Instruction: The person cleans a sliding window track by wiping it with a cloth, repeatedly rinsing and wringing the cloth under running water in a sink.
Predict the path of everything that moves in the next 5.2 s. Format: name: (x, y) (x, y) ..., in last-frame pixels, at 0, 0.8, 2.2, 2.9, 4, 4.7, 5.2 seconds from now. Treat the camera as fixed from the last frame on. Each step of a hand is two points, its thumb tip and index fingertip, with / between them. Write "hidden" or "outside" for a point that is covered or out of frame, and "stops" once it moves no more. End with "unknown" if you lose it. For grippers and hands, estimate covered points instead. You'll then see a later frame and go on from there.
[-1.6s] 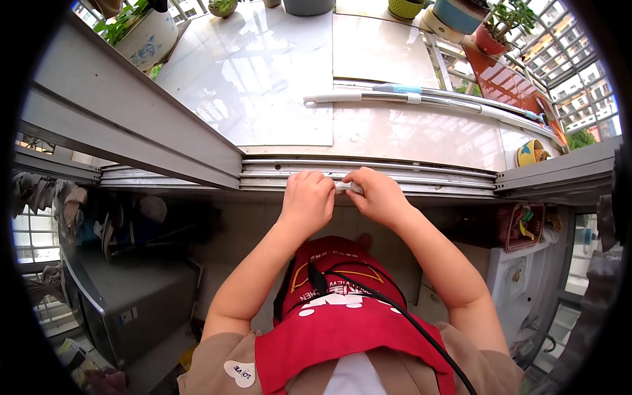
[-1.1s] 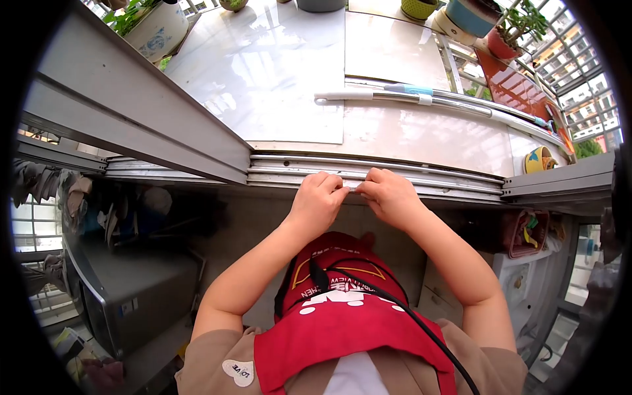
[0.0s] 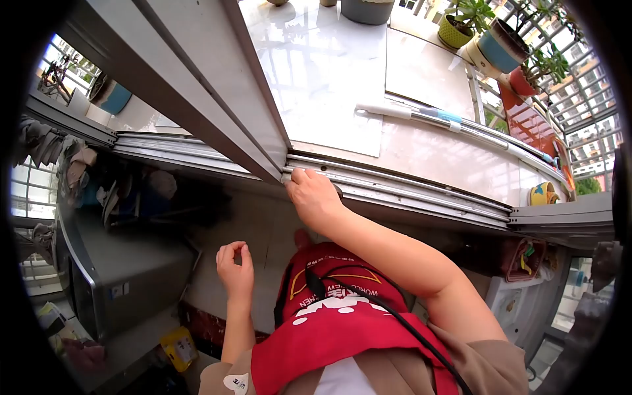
small grey cleaning cloth: (334, 190) (415, 209) (512, 230) (421, 199) (500, 201) (485, 196) (475, 200)
left hand: (245, 247)/(244, 245) (282, 230)/(282, 227) (294, 231)/(294, 229) (302, 218)/(301, 217) (443, 194)/(444, 192) (459, 178)/(456, 179) (459, 176)/(455, 177)
right hand: (297, 197)/(294, 192) (422, 224)/(417, 212) (517, 238)/(515, 232) (419, 212)/(423, 201) (496, 202)/(500, 201) (481, 196)/(484, 196) (477, 201)/(477, 201)

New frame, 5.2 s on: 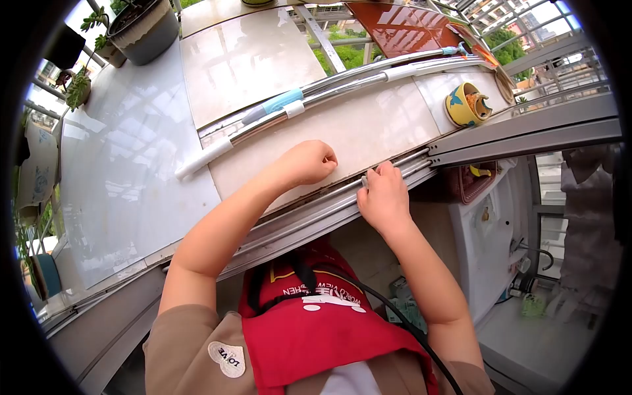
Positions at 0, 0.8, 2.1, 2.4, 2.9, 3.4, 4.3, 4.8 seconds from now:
small grey cleaning cloth: (367, 180) (370, 170) (253, 218) (193, 260) (189, 250) (330, 186) (528, 258) (511, 243)
left hand: (331, 165)/(330, 165) (265, 195)/(268, 189) (199, 300)/(201, 292) (180, 323)/(181, 315) (175, 333)/(174, 324) (209, 321)/(209, 313) (369, 271)/(372, 266) (453, 272)/(452, 268)
right hand: (369, 181)/(371, 179) (369, 175)/(376, 173) (261, 234)/(262, 230) (184, 274)/(184, 269) (210, 259)/(208, 255) (354, 194)/(349, 192) (545, 256)/(540, 253) (515, 240)/(517, 236)

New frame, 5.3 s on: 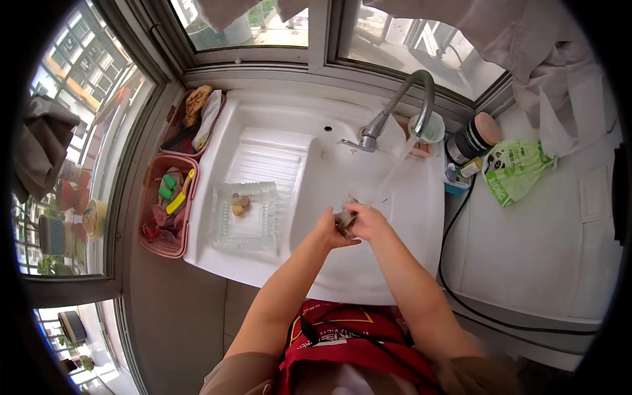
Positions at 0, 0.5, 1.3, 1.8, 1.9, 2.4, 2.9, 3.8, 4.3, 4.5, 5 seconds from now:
small grey cleaning cloth: (345, 220) (338, 232) (338, 236) (351, 248) (349, 246) (338, 233) (351, 238) (338, 235) (344, 236) (338, 240) (352, 235)
chrome faucet lever: (354, 145) (354, 145) (354, 145) (354, 145) (354, 145) (354, 145) (354, 145) (354, 145) (354, 145) (354, 145) (356, 126)
left hand: (335, 207)/(348, 217) (346, 218)/(354, 222) (324, 213)/(334, 223) (344, 223)/(354, 229) (334, 216)/(347, 220) (324, 219)/(319, 221) (351, 222)/(359, 221) (332, 220)/(344, 226) (341, 221)/(347, 231) (355, 230)/(355, 235) (348, 224)/(347, 222)
right hand: (348, 202)/(343, 202) (333, 238)/(334, 240) (352, 222)/(343, 231) (345, 215)/(346, 224) (334, 220)/(337, 231) (349, 223)/(345, 229) (354, 208)/(355, 215) (335, 224)/(340, 233) (349, 206)/(350, 214) (351, 168)/(347, 162) (370, 136)/(361, 138)

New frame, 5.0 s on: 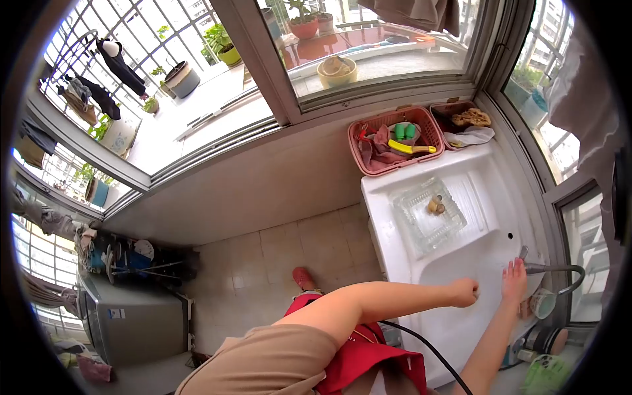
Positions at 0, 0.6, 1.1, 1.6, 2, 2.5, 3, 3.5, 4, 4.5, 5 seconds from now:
small grey cleaning cloth: (451, 307) (466, 317) (290, 146) (252, 128) (255, 117) (248, 134) (279, 118) (229, 133) (276, 122) (266, 110) (275, 118)
left hand: (472, 298)/(471, 297) (346, 245)/(354, 241) (240, 149)/(245, 129) (281, 81)/(281, 68) (231, 95)/(251, 83) (175, 133)/(185, 126) (165, 145)/(173, 142) (191, 138)/(199, 134) (229, 120)/(237, 118) (276, 118)/(275, 115) (250, 114)/(255, 115)
right hand: (521, 272)/(513, 266) (481, 299)/(473, 298) (284, 141)/(293, 128) (238, 149)/(245, 134) (261, 115)/(262, 111) (245, 140)/(249, 140) (282, 117)/(286, 119) (234, 134)/(232, 134) (282, 120)/(288, 119) (266, 113)/(268, 114) (276, 120)/(278, 121)

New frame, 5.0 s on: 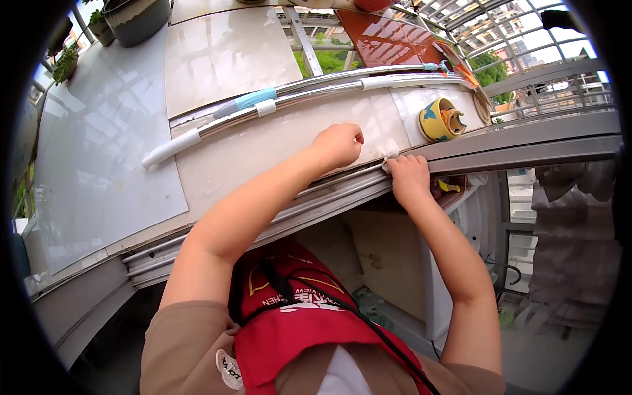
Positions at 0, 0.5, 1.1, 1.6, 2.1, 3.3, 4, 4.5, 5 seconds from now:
small grey cleaning cloth: (389, 163) (389, 163) (330, 181) (386, 162) (393, 158) (369, 169) (339, 178) (330, 181) (331, 180)
left hand: (356, 148)/(356, 146) (270, 162)/(273, 160) (202, 176)/(209, 171) (149, 240)/(153, 233) (153, 240)/(157, 232) (186, 225)/(191, 220) (176, 228)/(181, 222) (177, 228)/(183, 222) unknown
right hand: (396, 171)/(393, 170) (397, 166)/(395, 168) (339, 192)/(339, 188) (393, 162)/(393, 163) (397, 166)/(398, 164) (368, 176)/(370, 167) (351, 183)/(351, 179) (348, 185)/(347, 183) (335, 188)/(336, 182)

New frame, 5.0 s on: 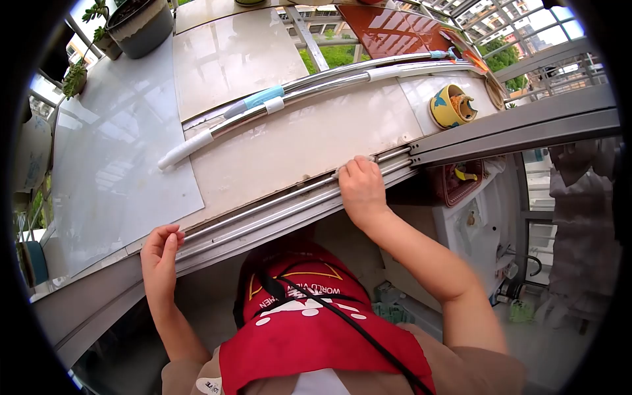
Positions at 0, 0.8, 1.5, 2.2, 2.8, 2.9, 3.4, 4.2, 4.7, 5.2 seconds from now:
small grey cleaning cloth: (341, 172) (377, 158) (167, 244) (172, 244) (247, 218) (237, 225) (148, 259) (148, 255) (165, 251) (220, 231)
right hand: (344, 180)/(345, 174) (384, 163)/(379, 160) (177, 256)/(177, 249) (184, 251)/(181, 245) (267, 230)/(259, 226) (245, 247)/(235, 243) (164, 272)/(158, 267) (167, 274)/(158, 261) (182, 274)/(172, 259) (229, 248)/(227, 240)

